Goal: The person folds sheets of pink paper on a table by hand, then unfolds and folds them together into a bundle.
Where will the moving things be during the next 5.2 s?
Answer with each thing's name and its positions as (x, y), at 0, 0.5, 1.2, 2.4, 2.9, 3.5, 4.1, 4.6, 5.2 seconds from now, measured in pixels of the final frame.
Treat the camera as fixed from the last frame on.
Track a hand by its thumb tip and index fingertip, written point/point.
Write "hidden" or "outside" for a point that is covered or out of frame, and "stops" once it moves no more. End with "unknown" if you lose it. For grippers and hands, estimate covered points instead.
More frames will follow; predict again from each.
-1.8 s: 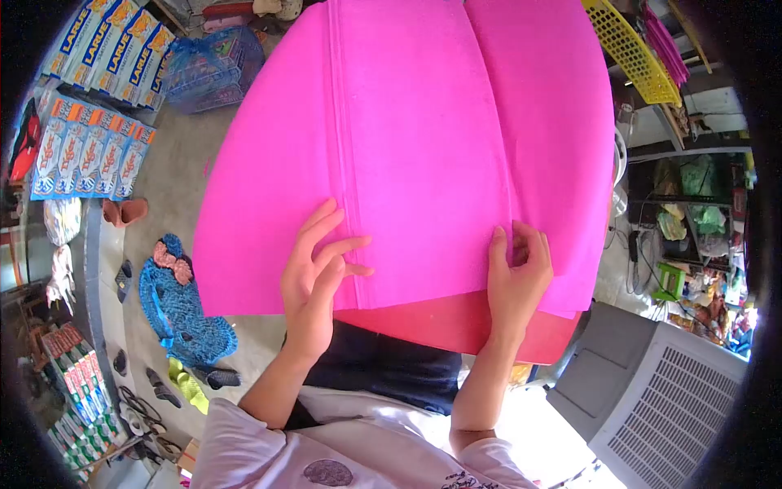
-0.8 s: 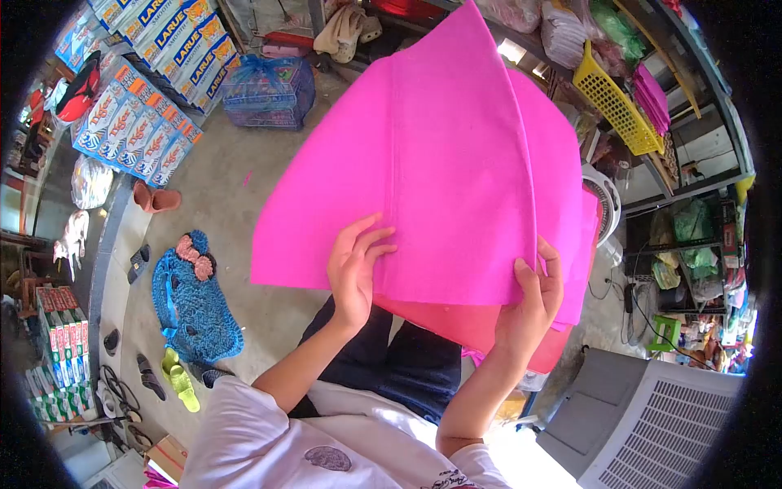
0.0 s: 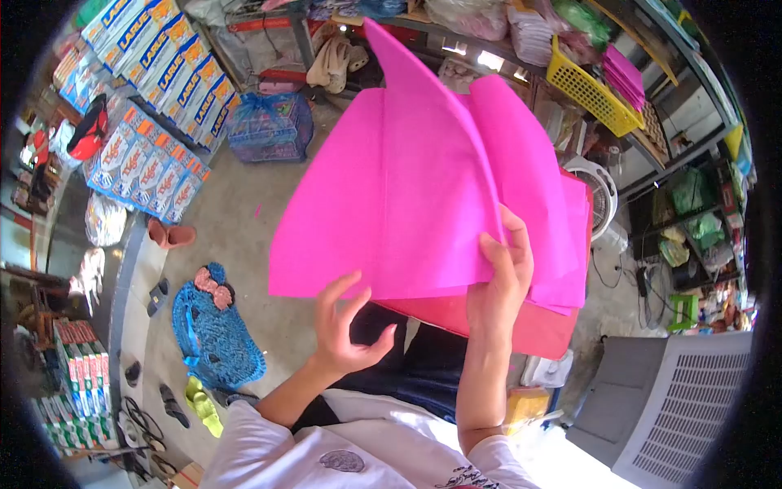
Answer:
folded stack of pink paper sheets: (397, 196) (385, 171) (312, 170) (184, 301) (154, 320) (221, 305) (190, 252) (136, 104) (521, 299)
large creased pink paper sheets: (525, 171) (525, 171) (525, 171) (433, 201) (427, 210) (432, 192) (419, 195) (404, 176) (404, 176)
left hand: (387, 322)/(364, 289) (361, 277)/(346, 233) (248, 219)/(249, 212) (103, 286)/(104, 282) (105, 305)/(107, 302) (147, 282)/(149, 275) (118, 255)/(117, 250) unknown
right hand: (485, 236)/(497, 207) (375, 263)/(381, 226) (381, 304)/(401, 264) (432, 288)/(427, 270) (432, 288)/(424, 269) (468, 273)/(464, 261) (398, 319)/(411, 281) (378, 289)/(361, 221) (488, 286)/(442, 261)

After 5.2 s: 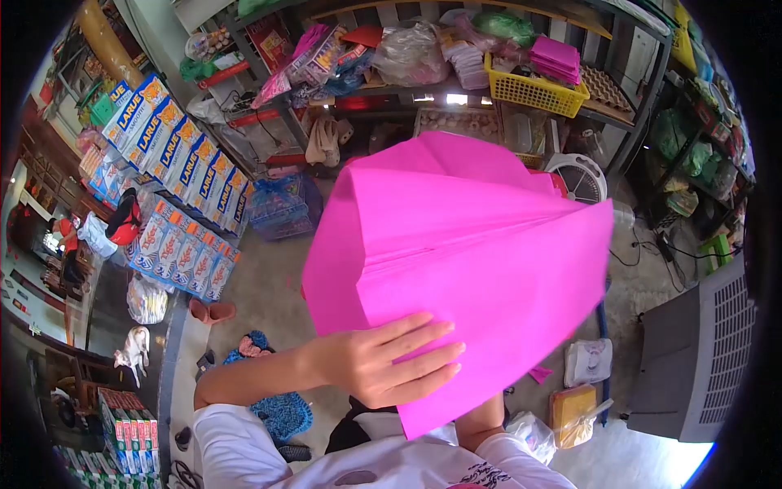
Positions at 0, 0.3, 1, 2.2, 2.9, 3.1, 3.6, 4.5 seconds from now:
folded stack of pink paper sheets: (477, 275) (493, 264) (449, 239) (474, 274) (481, 296) (484, 313) (482, 319) (474, 311)
blue plastic bag of goods: (283, 205) (283, 205) (283, 205) (283, 205) (287, 202) (288, 203) (289, 203) (288, 227)
left hand: (426, 375)/(450, 363) (418, 363)/(441, 352) (360, 304)/(371, 280) (339, 328)/(352, 307) (310, 216)/(304, 216) (315, 222)/(308, 218) (315, 215)/(307, 213) (287, 265)/(284, 263)
right hand: (464, 281)/(426, 273) (478, 319)/(457, 319) (464, 260)/(457, 263) (504, 349)/(496, 349) (502, 361)/(498, 362) (506, 367)/(503, 368) (506, 377)/(508, 378) (507, 379)/(504, 386)

